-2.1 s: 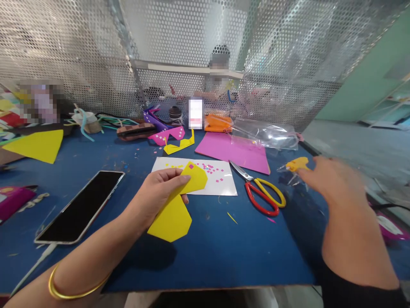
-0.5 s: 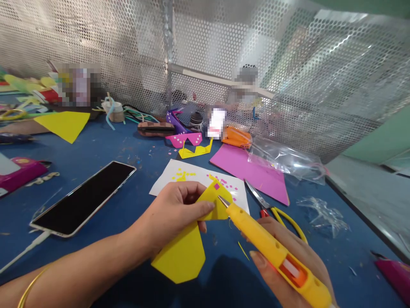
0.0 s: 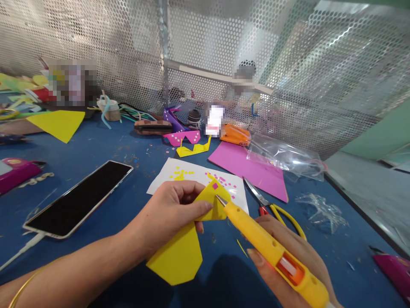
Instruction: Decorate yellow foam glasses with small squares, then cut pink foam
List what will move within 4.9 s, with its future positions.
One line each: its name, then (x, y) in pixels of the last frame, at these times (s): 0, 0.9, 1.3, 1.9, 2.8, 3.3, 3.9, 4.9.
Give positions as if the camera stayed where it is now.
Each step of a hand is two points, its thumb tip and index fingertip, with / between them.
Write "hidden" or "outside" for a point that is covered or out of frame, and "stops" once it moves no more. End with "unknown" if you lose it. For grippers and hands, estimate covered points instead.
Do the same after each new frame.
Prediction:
yellow foam glasses cutout: (187, 233) (186, 232) (186, 232) (186, 231) (187, 231) (186, 232) (187, 235) (185, 221)
yellow hot glue gun: (274, 252) (274, 251) (275, 251) (275, 252) (272, 255) (275, 254) (294, 258) (335, 202)
left hand: (218, 204)/(218, 207) (218, 205)/(220, 207) (218, 205)/(219, 208) (218, 205)/(219, 208) (215, 205)/(218, 208) (215, 206)/(218, 210) (217, 209)/(218, 213) (215, 195)/(210, 188)
right hand: (252, 246)/(251, 241) (252, 247)/(255, 248) (250, 245)/(257, 249) (252, 247)/(261, 252) (251, 245)/(253, 245) (256, 244)/(255, 242) (266, 248)/(259, 237) (320, 206)/(328, 211)

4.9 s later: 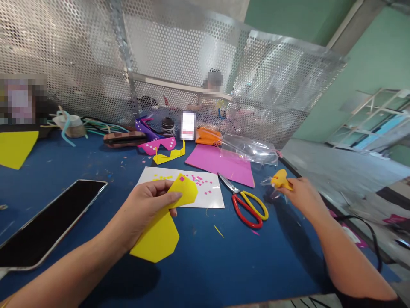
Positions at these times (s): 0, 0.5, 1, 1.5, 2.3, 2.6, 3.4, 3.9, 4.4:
yellow foam glasses cutout: (163, 220) (164, 218) (162, 216) (169, 204) (171, 215) (170, 221) stops
left hand: (187, 193)/(184, 189) (185, 190)/(182, 188) (181, 189)/(181, 185) (188, 178)/(187, 177) (189, 190)/(190, 191) (190, 194)/(192, 196) (191, 195)/(192, 198) (193, 193)/(193, 198) (192, 196)/(185, 194)
right hand: (277, 186)/(283, 188) (279, 182)/(281, 177) (207, 188)/(209, 184) (214, 191)/(211, 193) (196, 183)/(197, 187) (194, 188)/(195, 192) (194, 190)/(196, 195) (195, 188)/(196, 193) (199, 184)/(200, 191)

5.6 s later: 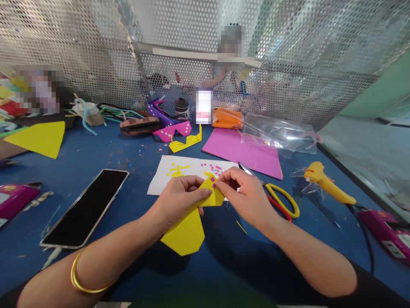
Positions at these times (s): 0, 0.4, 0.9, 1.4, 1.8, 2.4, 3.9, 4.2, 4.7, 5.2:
yellow foam glasses cutout: (190, 221) (188, 222) (189, 221) (190, 223) (189, 223) (189, 223) (192, 223) (189, 213) stops
yellow hot glue gun: (327, 183) (327, 183) (327, 183) (327, 183) (327, 183) (327, 183) (327, 183) (327, 183) (320, 177) (322, 176)
small pink foam square: (214, 186) (213, 188) (213, 188) (214, 190) (214, 190) (213, 190) (215, 189) (208, 180) (208, 176) (209, 176)
right hand: (217, 183)/(221, 188) (217, 184)/(219, 190) (215, 184)/(219, 176) (214, 186)/(216, 178) (214, 188)/(215, 179) (216, 188)/(216, 178) (215, 187)/(215, 176) (269, 164)/(271, 151) (323, 183)/(322, 185) (319, 179)/(332, 178)

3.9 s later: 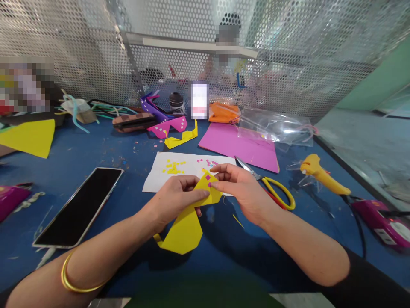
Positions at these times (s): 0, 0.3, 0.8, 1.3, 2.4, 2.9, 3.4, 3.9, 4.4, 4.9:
yellow foam glasses cutout: (187, 219) (184, 209) (185, 207) (184, 208) (183, 214) stops
yellow hot glue gun: (322, 175) (322, 175) (315, 169) (317, 168) (253, 228) stops
small pink foam square: (209, 185) (203, 175) (203, 172) (203, 172) (204, 174) stops
left hand: (212, 191)/(210, 194) (207, 183)/(205, 191) (207, 180)/(206, 186) (206, 188)/(207, 184) (206, 189)/(206, 192) stops
right hand: (209, 182)/(210, 172) (264, 157)/(266, 145) (319, 175)/(318, 177) (315, 172)/(328, 170) (230, 234)/(239, 220) (231, 230)/(244, 226) (232, 230)/(247, 229) (231, 233)/(248, 228) (232, 228)/(248, 228) (232, 229)/(249, 229)

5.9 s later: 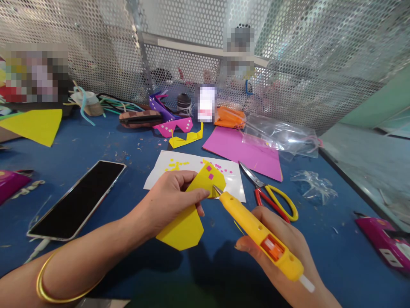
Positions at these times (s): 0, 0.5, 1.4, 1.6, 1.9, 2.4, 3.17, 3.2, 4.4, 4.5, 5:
yellow foam glasses cutout: (187, 216) (187, 215) (187, 214) (187, 213) (187, 214) (179, 198) (183, 201) (183, 202) (185, 206) (185, 205) (187, 210)
yellow hot glue gun: (259, 234) (258, 236) (281, 246) (276, 228) (324, 236) (337, 178) (334, 189) stops
small pink foam square: (211, 176) (210, 177) (210, 176) (210, 176) (211, 177) (199, 160) (202, 164) (202, 165) (205, 169) (204, 169) (207, 172)
left hand: (212, 192)/(209, 196) (212, 192)/(208, 197) (212, 191)/(208, 194) (212, 190)/(207, 193) (213, 192)/(207, 196) (203, 177)/(200, 176) (207, 179)/(205, 178) (207, 179)/(205, 178) (209, 185)/(209, 184) (208, 185)/(208, 184) (210, 187)/(209, 186)
right hand: (233, 236)/(252, 236) (233, 239)/(250, 237) (250, 246)/(254, 233) (249, 237)/(252, 219) (276, 227)/(272, 212) (311, 184)/(315, 179) (314, 183)/(313, 178) (304, 185)/(301, 182) (228, 183)/(227, 185) (228, 183)/(228, 185) (226, 179)/(225, 185)

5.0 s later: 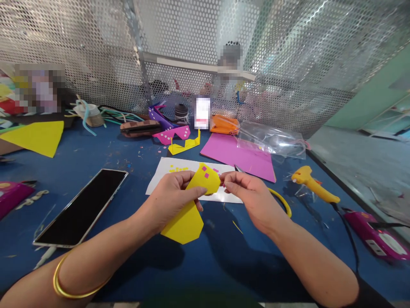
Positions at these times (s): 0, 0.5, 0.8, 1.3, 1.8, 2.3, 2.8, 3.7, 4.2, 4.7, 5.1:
yellow foam glasses cutout: (189, 210) (191, 215) (195, 212) (196, 219) stops
small pink foam square: (206, 175) (211, 181) (215, 179) (213, 181) (213, 182) (212, 181) (214, 181) (213, 181) (215, 183) (216, 186) (216, 187)
small pink foam square: (224, 184) (219, 191) (223, 189) (218, 195) (216, 198) (217, 196) stops
left hand: (210, 189)/(209, 188) (213, 195)/(212, 192) (211, 192)/(202, 175) (212, 198)/(214, 198) (213, 198)/(214, 201) (213, 196)/(212, 202) (215, 194)/(213, 202) (215, 197)/(213, 198) (215, 198)/(201, 184) (218, 203)/(214, 188) (218, 197)/(212, 190)
right hand: (224, 181)/(223, 186) (221, 187)/(222, 193) (224, 186)/(225, 193) (224, 190)/(224, 195) (220, 193)/(221, 197) (225, 190)/(223, 192) (222, 193)/(224, 199) stops

